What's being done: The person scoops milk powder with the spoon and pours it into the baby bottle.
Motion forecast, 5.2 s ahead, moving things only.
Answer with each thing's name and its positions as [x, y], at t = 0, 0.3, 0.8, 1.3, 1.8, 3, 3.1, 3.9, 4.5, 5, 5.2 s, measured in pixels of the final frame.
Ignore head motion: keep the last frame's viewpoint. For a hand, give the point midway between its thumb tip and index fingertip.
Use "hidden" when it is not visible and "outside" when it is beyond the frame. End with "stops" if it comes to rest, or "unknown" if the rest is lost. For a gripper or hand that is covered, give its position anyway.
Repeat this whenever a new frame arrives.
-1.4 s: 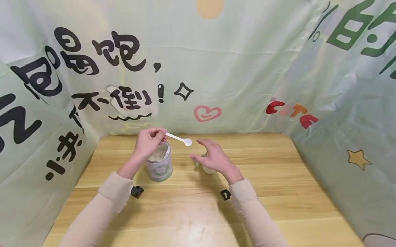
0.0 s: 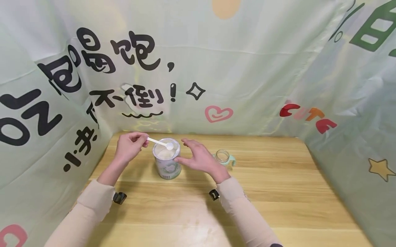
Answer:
white plastic measuring spoon: [161, 143] [160, 146] [162, 146] [162, 147] [162, 149] [162, 154] [162, 154] [160, 152] [159, 149] stops
left hand: [150, 136] [150, 139] [154, 143] [157, 146] [159, 147] [163, 152] [163, 153] [159, 144] [154, 141] [150, 139] [149, 140]

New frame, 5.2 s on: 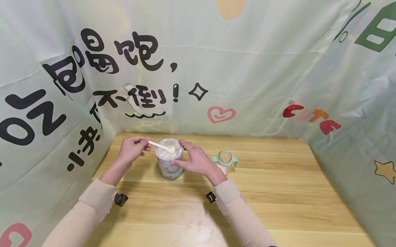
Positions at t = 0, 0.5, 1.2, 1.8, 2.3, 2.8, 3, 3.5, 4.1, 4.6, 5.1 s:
white plastic measuring spoon: [162, 146] [161, 145] [162, 141] [166, 138] [174, 138] [185, 136] [189, 135] [201, 137] [212, 141] [217, 144] [218, 146]
left hand: [151, 140] [150, 140] [151, 137] [155, 134] [162, 132] [174, 130] [178, 130] [191, 131] [203, 133] [209, 137] [210, 139]
right hand: [177, 152] [178, 152] [181, 151] [188, 148] [197, 145] [209, 145] [213, 145] [223, 149] [227, 153] [226, 156] [227, 158]

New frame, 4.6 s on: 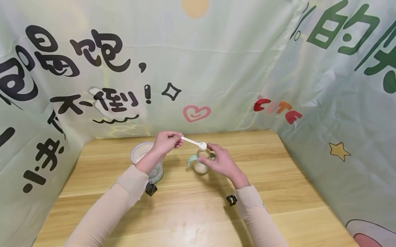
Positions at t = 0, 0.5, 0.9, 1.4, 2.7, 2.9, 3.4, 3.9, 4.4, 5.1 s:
white plastic measuring spoon: [194, 142] [196, 144] [196, 146] [195, 148] [197, 149] [197, 149] [197, 148] [196, 148] [194, 144] [179, 140]
left hand: [185, 136] [187, 138] [188, 140] [187, 142] [188, 146] [188, 147] [188, 146] [188, 142] [186, 138] [170, 134]
right hand: [204, 154] [206, 156] [207, 156] [206, 156] [206, 157] [206, 157] [206, 158] [206, 156] [206, 155] [196, 150]

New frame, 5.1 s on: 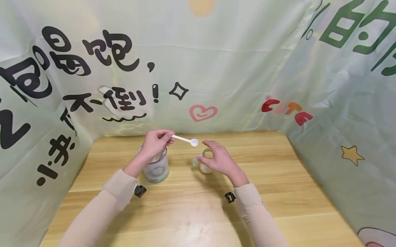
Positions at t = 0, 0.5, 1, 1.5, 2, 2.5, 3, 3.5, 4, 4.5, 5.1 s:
white plastic measuring spoon: [186, 139] [172, 138] [161, 140] [152, 143] [145, 147] [146, 149] [148, 151] [149, 152] [148, 156] stops
left hand: [177, 133] [162, 133] [151, 135] [140, 138] [134, 142] [137, 146] [139, 148] [143, 151] stops
right hand: [203, 150] [193, 149] [186, 149] [175, 151] [167, 153] [164, 154] stops

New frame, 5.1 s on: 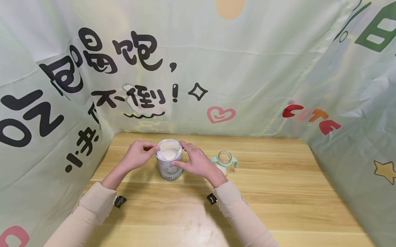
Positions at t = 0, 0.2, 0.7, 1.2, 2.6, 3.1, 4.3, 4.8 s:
white plastic measuring spoon: [163, 155] [163, 155] [164, 156] [164, 155] [161, 150] [162, 149] [162, 146] [164, 142]
left hand: [162, 149] [162, 150] [162, 152] [162, 151] [159, 143] [158, 143] [153, 138] [153, 134]

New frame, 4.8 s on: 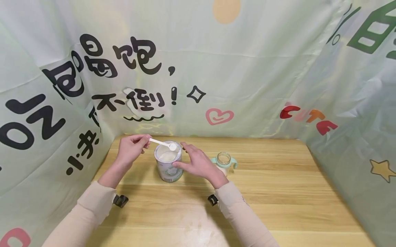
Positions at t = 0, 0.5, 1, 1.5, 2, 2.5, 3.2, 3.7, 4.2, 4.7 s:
white plastic measuring spoon: [163, 143] [172, 142] [180, 142] [189, 142] [197, 142] [203, 142] [211, 146] [214, 148] [215, 150] [216, 151]
left hand: [152, 136] [161, 136] [170, 135] [179, 135] [188, 135] [195, 136] [202, 141] [206, 144] [208, 147] [208, 149]
right hand: [179, 154] [188, 151] [197, 149] [206, 150] [215, 150] [220, 153] [225, 157] stops

